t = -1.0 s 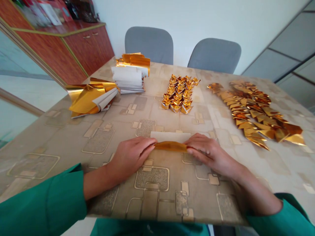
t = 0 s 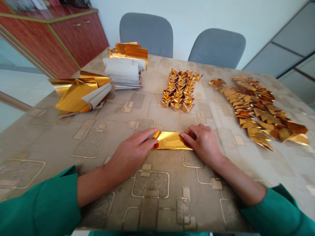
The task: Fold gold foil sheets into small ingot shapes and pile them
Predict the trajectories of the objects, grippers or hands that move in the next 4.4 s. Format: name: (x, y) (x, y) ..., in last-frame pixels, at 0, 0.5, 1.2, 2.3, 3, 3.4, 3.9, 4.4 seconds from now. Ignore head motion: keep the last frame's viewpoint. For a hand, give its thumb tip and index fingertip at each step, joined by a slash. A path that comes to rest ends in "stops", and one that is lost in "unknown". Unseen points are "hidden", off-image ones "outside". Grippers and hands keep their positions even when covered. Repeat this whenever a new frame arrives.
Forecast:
left hand: (153, 145)/(157, 143) (157, 150)/(165, 143) (154, 152)/(163, 146) (139, 150)/(156, 148) (165, 158)/(173, 151) (152, 157)/(153, 152) (155, 147)/(155, 148) (150, 153)/(154, 151)
right hand: (182, 134)/(187, 139) (182, 133)/(187, 138) (182, 133)/(186, 137) (188, 160)/(185, 152) (188, 158)/(185, 154) (188, 156)/(186, 155) (180, 151)/(180, 152) (187, 152)/(185, 157)

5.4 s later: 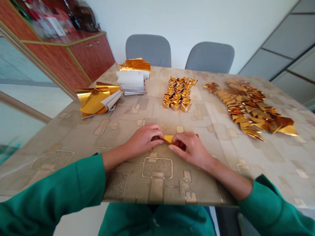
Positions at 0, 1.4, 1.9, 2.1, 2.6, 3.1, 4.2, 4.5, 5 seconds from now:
gold foil sheet with white backing: (170, 139) (173, 139) (174, 139) (175, 138) (174, 139) (175, 139) (179, 141) (184, 140) (185, 140)
left hand: (164, 140)/(163, 141) (163, 136)/(160, 135) (165, 136)/(164, 133) (166, 146)/(171, 143) (153, 139)/(162, 135) (161, 150)/(170, 146) (157, 148)/(175, 149) (173, 147)/(175, 148) (173, 141)/(178, 135)
right hand: (170, 145)/(175, 148) (175, 140)/(177, 144) (175, 140)/(175, 138) (174, 140)/(174, 137) (177, 140)/(174, 137) (176, 143)/(174, 139) (185, 137)/(183, 132) (188, 140)/(188, 131) (192, 138)/(192, 134)

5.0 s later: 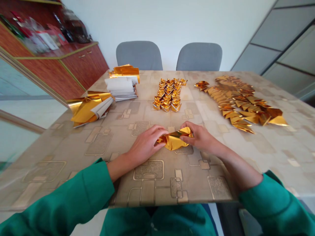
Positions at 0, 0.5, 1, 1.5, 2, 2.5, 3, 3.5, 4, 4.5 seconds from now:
gold foil sheet with white backing: (176, 140) (177, 139) (172, 134) (164, 148) (165, 149) (166, 143) (161, 140) (160, 141) stops
left hand: (164, 142)/(169, 136) (165, 141)/(168, 138) (163, 139)/(168, 139) (163, 142)/(167, 142) (160, 142)/(166, 141) (164, 162)/(165, 157) (156, 150)/(156, 151) (154, 154)/(154, 152) (151, 153)/(150, 154) (150, 152)/(148, 153)
right hand: (182, 137)/(182, 133) (183, 138)/(180, 128) (185, 145)/(177, 139) (172, 165)/(165, 157) (171, 138)/(166, 132) (171, 139)/(172, 131) (166, 160)/(161, 151) (163, 152)/(162, 150) (162, 148)/(164, 151) (161, 145)/(166, 148)

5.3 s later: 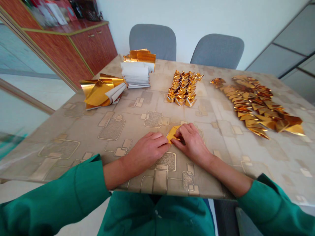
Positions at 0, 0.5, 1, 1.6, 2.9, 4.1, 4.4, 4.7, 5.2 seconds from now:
gold foil sheet with white backing: (173, 134) (177, 133) (178, 134) (181, 134) (177, 140) (177, 138) (176, 137) (176, 136) (179, 139)
left hand: (167, 150)/(168, 148) (166, 149)/(170, 145) (154, 150)/(161, 147) (171, 146)/(175, 145) (171, 146)/(171, 139) (168, 141)/(170, 141) (168, 140)/(169, 141) (166, 138)/(168, 138) (171, 142)/(171, 140)
right hand: (173, 138)/(177, 139) (180, 151)/(176, 144) (186, 151)/(180, 143) (192, 134)/(185, 127) (187, 147)/(182, 144) (183, 138)/(184, 143) (183, 139)/(182, 140) (183, 139)/(182, 139) (185, 141)/(189, 141)

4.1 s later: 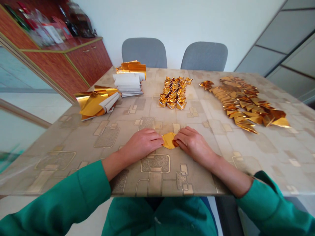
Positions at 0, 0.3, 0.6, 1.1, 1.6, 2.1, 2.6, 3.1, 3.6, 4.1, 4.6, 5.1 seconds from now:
left hand: (161, 144)/(164, 144) (161, 143)/(162, 144) (159, 141)/(162, 141) (164, 144)/(164, 142) (161, 140)/(162, 134) (160, 140)/(162, 142) (163, 145)/(163, 148) (164, 149)/(165, 150) (162, 149)/(169, 145) (162, 150)/(168, 146) (162, 153)/(169, 146) (160, 154)/(171, 146)
right hand: (175, 139)/(177, 144) (175, 141)/(175, 142) (176, 140)/(174, 141) (178, 143)/(182, 142) (179, 141)/(181, 145) (179, 140)/(177, 142) (179, 144)/(178, 149) (174, 141)/(174, 145) (172, 139)/(174, 140) (172, 138)/(175, 139) (171, 139)/(175, 138) (169, 142)/(175, 137)

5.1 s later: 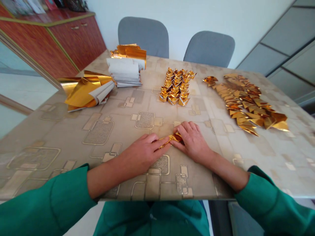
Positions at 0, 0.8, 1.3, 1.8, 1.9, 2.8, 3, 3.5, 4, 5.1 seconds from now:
gold foil sheet with white backing: (171, 139) (172, 140) (174, 139) (175, 138) (174, 138) (171, 140) (170, 140) (169, 139) (172, 137) (172, 133)
left hand: (159, 153)/(171, 145) (157, 153)/(168, 147) (157, 154)/(170, 145) (156, 153)/(170, 146) (156, 154)/(170, 146) (155, 154)/(169, 147) (155, 156)/(167, 151) (166, 143)/(163, 137) (170, 140)/(169, 138) (167, 133)/(164, 136)
right hand: (169, 141)/(175, 135) (177, 136)/(174, 134) (184, 139)/(179, 137) (184, 144)/(178, 142) (184, 145)/(180, 144) (174, 140)/(178, 138) (176, 140)/(178, 138) (175, 141)/(176, 137) (173, 135)/(173, 138) (179, 131)/(178, 128)

